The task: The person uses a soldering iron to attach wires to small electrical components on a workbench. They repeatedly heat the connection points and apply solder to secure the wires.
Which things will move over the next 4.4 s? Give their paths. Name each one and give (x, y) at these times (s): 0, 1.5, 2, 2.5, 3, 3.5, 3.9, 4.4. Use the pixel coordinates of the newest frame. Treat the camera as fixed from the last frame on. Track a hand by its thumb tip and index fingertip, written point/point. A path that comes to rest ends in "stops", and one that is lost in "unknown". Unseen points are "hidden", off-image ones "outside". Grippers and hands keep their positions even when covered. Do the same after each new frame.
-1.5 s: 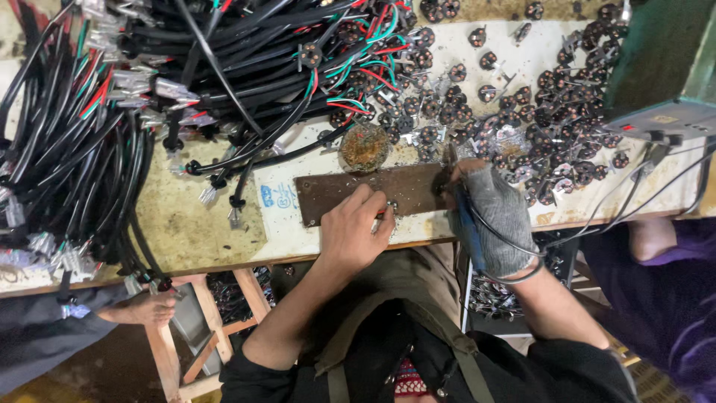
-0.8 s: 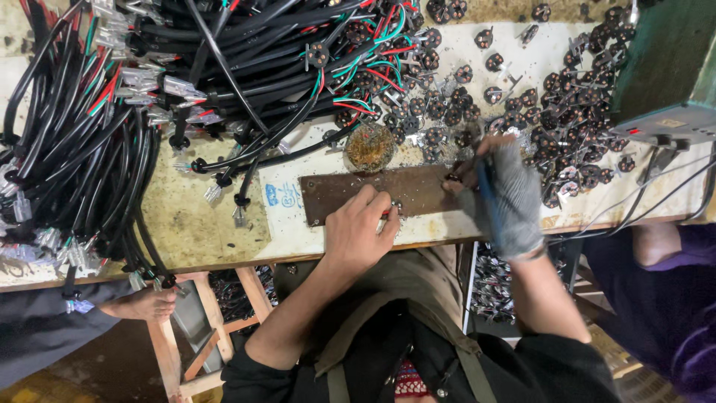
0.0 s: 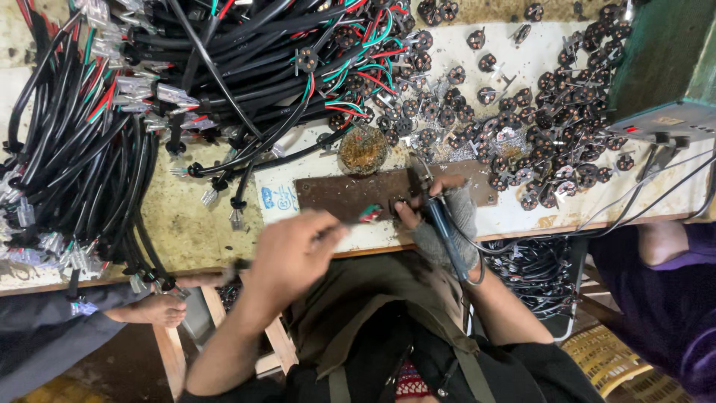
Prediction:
blue-handled soldering iron: (440, 219) (448, 219) (445, 218) (445, 218) (418, 225) (452, 258) (427, 271) (432, 270)
black cable with round connector: (296, 246) (235, 147) stops
black cable with colored wires: hidden (367, 253) (354, 235) (357, 237) (333, 195) (357, 231) stops
left hand: (352, 228)/(343, 228) (375, 260)/(366, 265) (378, 214)/(376, 207) (386, 221)/(380, 214) (358, 175)/(347, 171) (389, 218)/(382, 212) stops
right hand: (400, 204)/(432, 188) (414, 206)/(434, 199) (404, 209)/(437, 192) (402, 211)/(434, 193) (391, 211)/(415, 198) (432, 237)/(445, 229) (407, 251)/(416, 251) (408, 246)/(418, 245)

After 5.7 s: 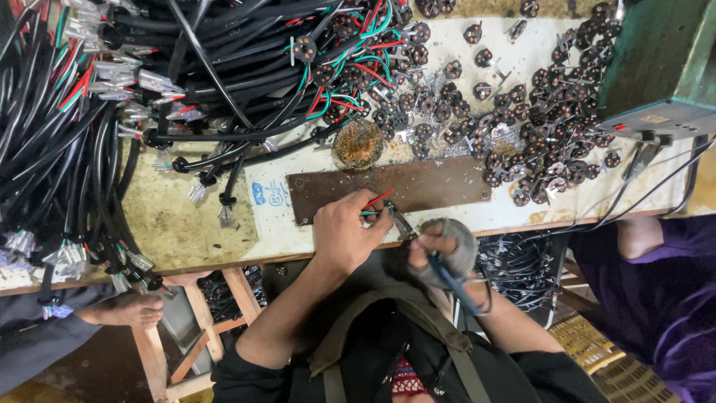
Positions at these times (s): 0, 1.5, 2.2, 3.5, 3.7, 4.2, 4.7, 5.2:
blue-handled soldering iron: (434, 262) (425, 254) (418, 209) (437, 217) (437, 218) (443, 219) (419, 229) (424, 231)
black cable with colored wires: (356, 219) (356, 217) (357, 216) (353, 231) (353, 231) (329, 192) (351, 226) (352, 229)
small round connector: (387, 205) (387, 205) hidden (386, 212) (388, 210) (365, 186) (390, 208) (386, 207)
left hand: (388, 211)/(377, 211) (386, 210)/(375, 209) (389, 211)/(374, 205) (384, 220)/(377, 213) (385, 217)/(379, 213) (355, 163)/(346, 178) (375, 204)/(375, 201) (382, 223)/(378, 219)
right hand: (416, 241)/(425, 238) (399, 244)/(412, 240) (389, 201)/(411, 183) (397, 209)/(429, 189) (397, 208)/(431, 189) (399, 207)/(438, 192) (389, 217)/(415, 205) (389, 227)/(416, 206)

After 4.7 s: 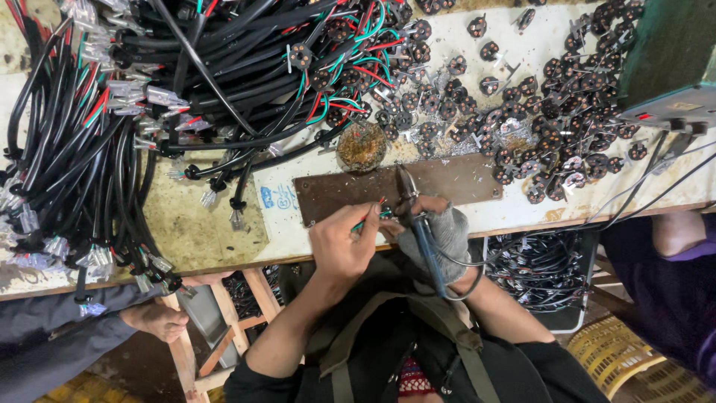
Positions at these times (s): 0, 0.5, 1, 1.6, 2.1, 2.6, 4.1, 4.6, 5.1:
blue-handled soldering iron: (423, 233) (426, 234) (448, 253) (436, 265) (434, 264) (437, 257) (439, 262) (444, 257) (433, 264)
black cable with colored wires: (352, 231) (354, 233) (361, 227) (367, 228) (363, 227) (365, 225) (360, 225) stops
left hand: (376, 208)/(376, 205) (384, 227)/(381, 223) (386, 213)/(374, 218) (383, 217)/(374, 215) (383, 217)/(370, 218) (380, 217)/(369, 213) (382, 216)/(369, 218) stops
right hand: (393, 221)/(417, 209) (392, 231)/(418, 209) (422, 231)/(435, 222) (410, 239)/(420, 243) (416, 243)/(424, 244) (414, 233)/(425, 230) (417, 243)/(426, 241) (419, 241)/(427, 238) (412, 242)/(426, 242)

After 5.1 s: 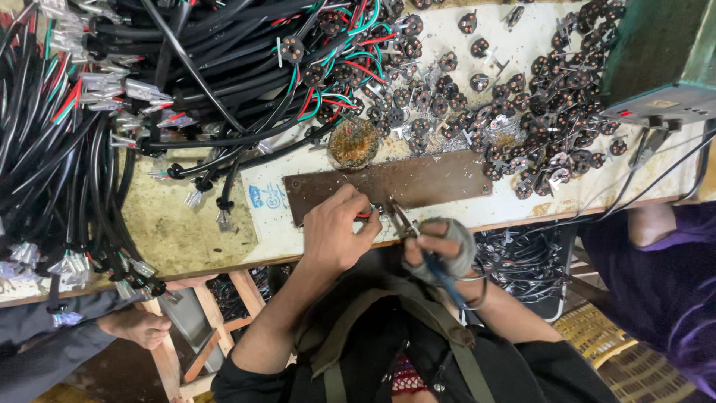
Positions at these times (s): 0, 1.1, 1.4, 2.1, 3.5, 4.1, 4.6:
blue-handled soldering iron: (431, 260) (450, 214) (430, 229) (430, 220) (426, 218) (429, 219) (454, 216)
black cable with colored wires: (351, 222) (354, 217) (353, 219) (357, 220) (178, 5) stops
black cable with colored wires: hidden hidden hidden hidden hidden outside (384, 234)
small round connector: hidden hidden (457, 174) (391, 207) (385, 202) stops
left hand: (376, 214)/(365, 216) (377, 212)/(365, 213) (377, 211)/(364, 213) (381, 212)/(369, 212) (139, 215)/(119, 224) outside (403, 227)/(386, 236)
right hand: (410, 238)/(423, 237) (455, 191)/(444, 162) (429, 199)/(426, 187) (389, 208)/(419, 191) (385, 204)/(418, 192) (387, 202)/(421, 191) (410, 206)/(441, 194)

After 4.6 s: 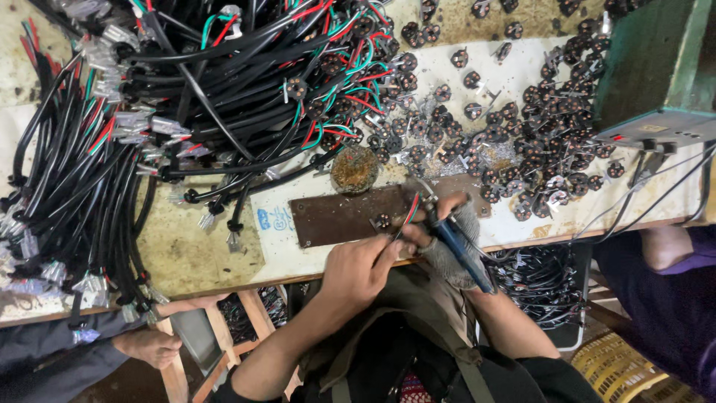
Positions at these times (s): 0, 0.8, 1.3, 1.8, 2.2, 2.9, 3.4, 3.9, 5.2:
blue-handled soldering iron: (450, 235) (450, 238) (455, 237) (435, 243) (429, 249) (448, 271) (437, 276) (442, 273) (453, 271)
black cable with colored wires: (383, 252) (360, 237) (359, 246) (334, 228) (344, 229) (362, 243) stops
left hand: (401, 245)/(385, 255) (380, 228)/(385, 207) (392, 231)/(388, 223) (359, 206)/(351, 205) (373, 215)/(364, 216) (386, 235)/(380, 228) (386, 235)/(379, 231) stops
right hand: (408, 226)/(437, 214) (407, 224)/(441, 208) (405, 229)/(442, 210) (395, 231)/(422, 216) (391, 239)/(421, 220) (421, 251)/(433, 244) (416, 250)/(425, 250) (424, 259)/(432, 251) (426, 256)/(439, 249)

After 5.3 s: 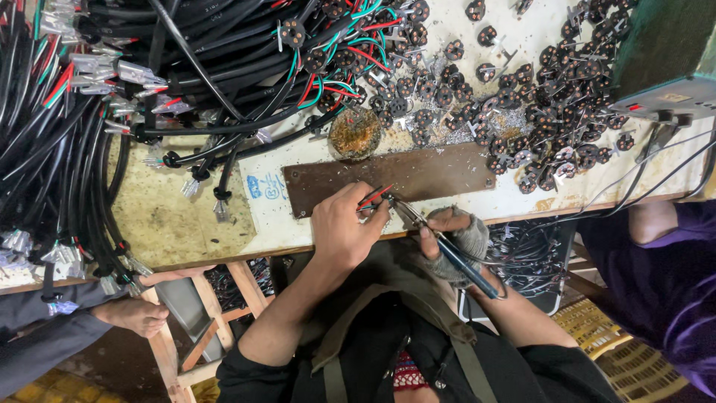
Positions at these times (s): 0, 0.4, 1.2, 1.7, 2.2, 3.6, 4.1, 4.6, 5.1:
blue-handled soldering iron: (447, 247) (464, 238) (425, 246) (414, 209) (436, 220) (425, 221) (433, 223) (430, 257) (431, 259)
black cable with colored wires: (355, 212) (355, 210) (355, 211) (359, 210) (351, 213) (367, 222) (366, 213) stops
left hand: (385, 205)/(374, 204) (386, 204)/(372, 205) (385, 204)/(373, 206) (381, 211)/(371, 201) (383, 198)/(378, 190) (383, 202)/(379, 207) (388, 211)/(381, 210) (387, 204)/(374, 207) (386, 207)/(373, 207)
right hand: (427, 227)/(440, 221) (434, 219)/(446, 212) (410, 239)/(394, 229) (387, 191)/(409, 181) (398, 198)/(433, 193) (388, 214)/(420, 199) (395, 213)/(420, 195) (412, 227)/(423, 226) (409, 236)/(420, 235)

